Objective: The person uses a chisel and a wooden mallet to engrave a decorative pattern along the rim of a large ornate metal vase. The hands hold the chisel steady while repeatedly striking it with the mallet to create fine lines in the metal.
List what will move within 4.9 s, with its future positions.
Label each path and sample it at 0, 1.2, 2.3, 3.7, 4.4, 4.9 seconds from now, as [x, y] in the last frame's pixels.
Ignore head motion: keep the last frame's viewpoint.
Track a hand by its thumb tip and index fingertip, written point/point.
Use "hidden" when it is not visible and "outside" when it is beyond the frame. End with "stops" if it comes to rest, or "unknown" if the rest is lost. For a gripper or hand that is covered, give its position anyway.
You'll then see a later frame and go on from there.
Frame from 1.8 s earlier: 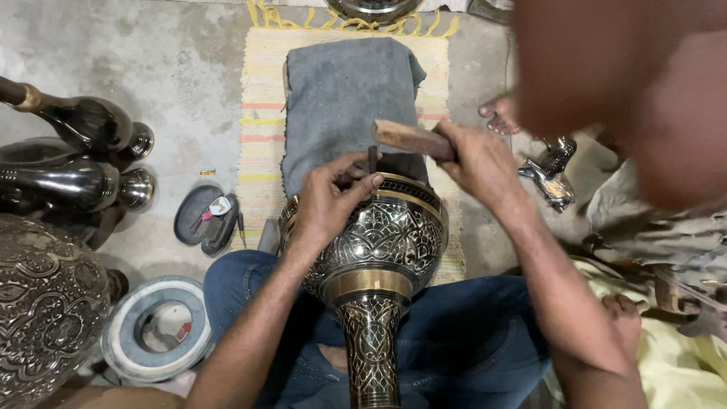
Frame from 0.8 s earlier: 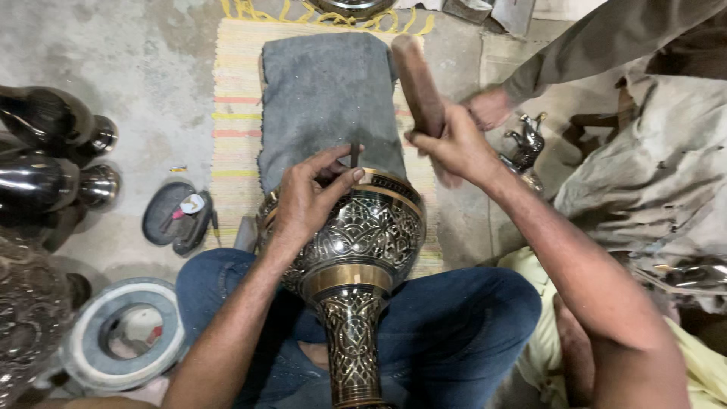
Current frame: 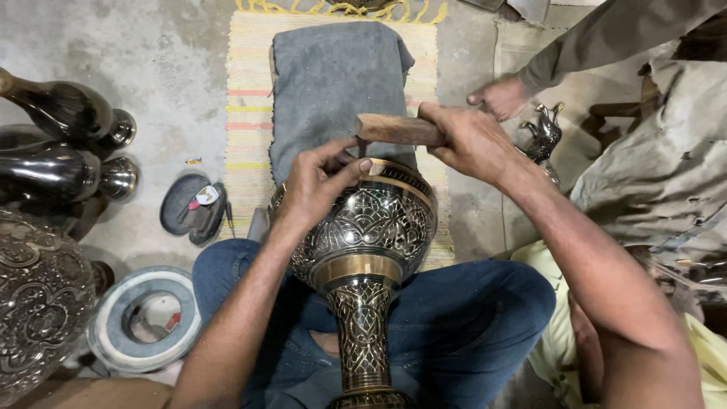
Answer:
wooden mallet stick: [409, 131] [411, 136] [403, 127] [407, 126] [407, 120] [427, 78]
right hand: [434, 147]/[430, 125] [431, 144]/[428, 127] [425, 139]/[425, 113] [417, 143]/[420, 118] [423, 140]/[416, 112] [414, 123]/[417, 107]

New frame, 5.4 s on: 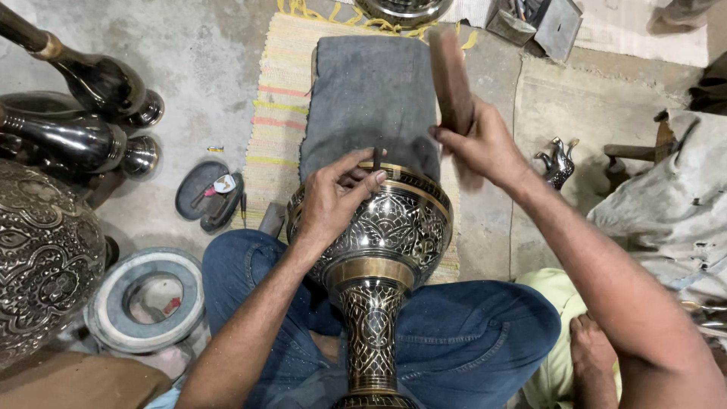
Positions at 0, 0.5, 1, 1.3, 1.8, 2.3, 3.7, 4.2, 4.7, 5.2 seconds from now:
wooden mallet stick: [456, 105] [461, 96] [448, 100] [470, 96] [436, 109] [421, 148] [440, 146] [450, 150] [428, 167] [462, 161]
left hand: [378, 180]/[369, 155] [378, 183]/[372, 158] [379, 185]/[371, 161] [377, 185]/[371, 162] [380, 184]/[373, 160] [380, 184]/[372, 163] [383, 185]/[381, 161] stops
right hand: [441, 147]/[439, 115] [444, 139]/[444, 126] [436, 137]/[441, 110] [442, 136]/[444, 122] [440, 134]/[448, 111] [443, 153]/[441, 129] [442, 172]/[448, 148] [444, 185]/[449, 164] [448, 187]/[455, 162] [447, 187]/[454, 160]

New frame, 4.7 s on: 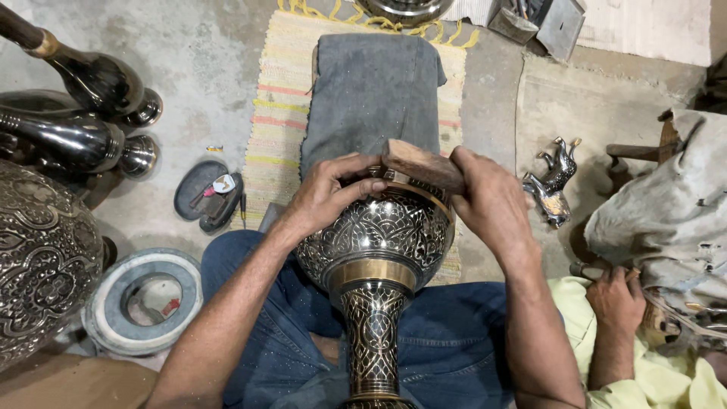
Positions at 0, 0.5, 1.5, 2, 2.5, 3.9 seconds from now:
wooden mallet stick: [429, 168] [465, 162] [440, 183] [480, 179] [445, 187] [417, 127]
small metal chisel: [378, 172] [383, 169] [383, 176] [388, 176] [387, 176] [383, 155]
right hand: [450, 189]/[458, 164] [449, 189]/[456, 161] [458, 202]/[465, 182] [457, 205]/[467, 183] [454, 201]/[468, 192] [427, 158]/[432, 124]

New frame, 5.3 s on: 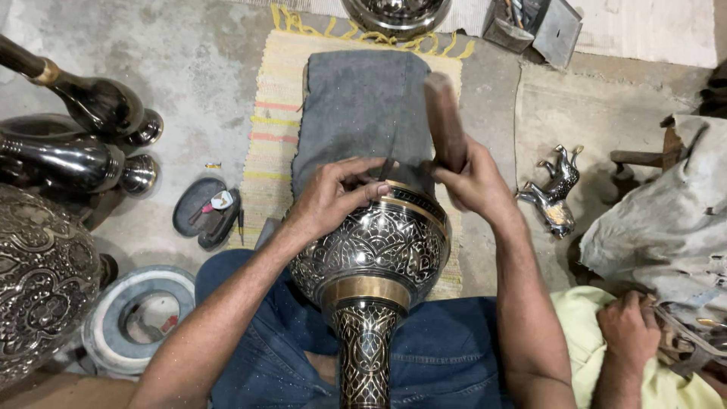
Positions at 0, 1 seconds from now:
wooden mallet stick: [448, 134] [435, 143]

